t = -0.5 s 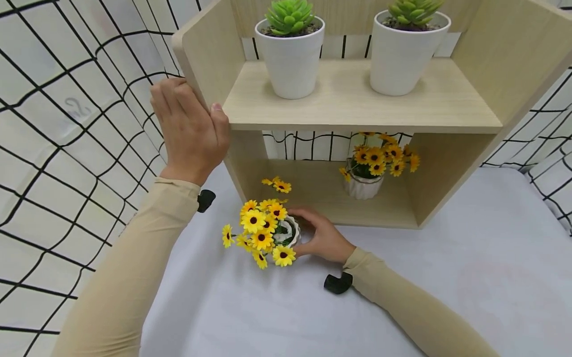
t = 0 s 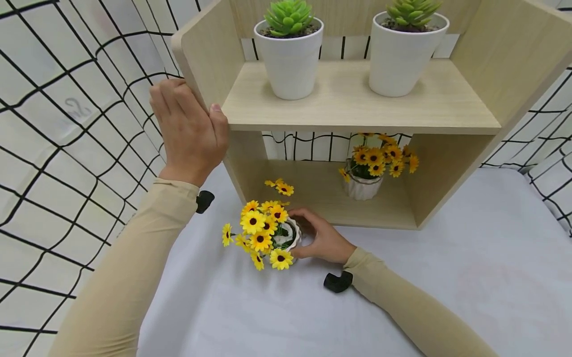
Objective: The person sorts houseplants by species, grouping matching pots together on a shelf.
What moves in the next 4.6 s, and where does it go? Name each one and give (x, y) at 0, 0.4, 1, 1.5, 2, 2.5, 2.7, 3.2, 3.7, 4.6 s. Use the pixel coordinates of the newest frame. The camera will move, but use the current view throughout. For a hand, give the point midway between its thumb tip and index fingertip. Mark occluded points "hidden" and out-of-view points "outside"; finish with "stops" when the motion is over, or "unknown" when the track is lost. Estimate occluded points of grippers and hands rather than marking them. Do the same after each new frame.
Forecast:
yellow flowers in white woven pot: (273, 233) (273, 234) (274, 235) (274, 236) (274, 235) (273, 233) (281, 225) (289, 202) (292, 182) (291, 171)
right hand: (277, 234) (275, 234) (277, 237) (277, 237) (276, 237) (277, 235) (283, 228) (295, 207) (293, 189) (290, 177)

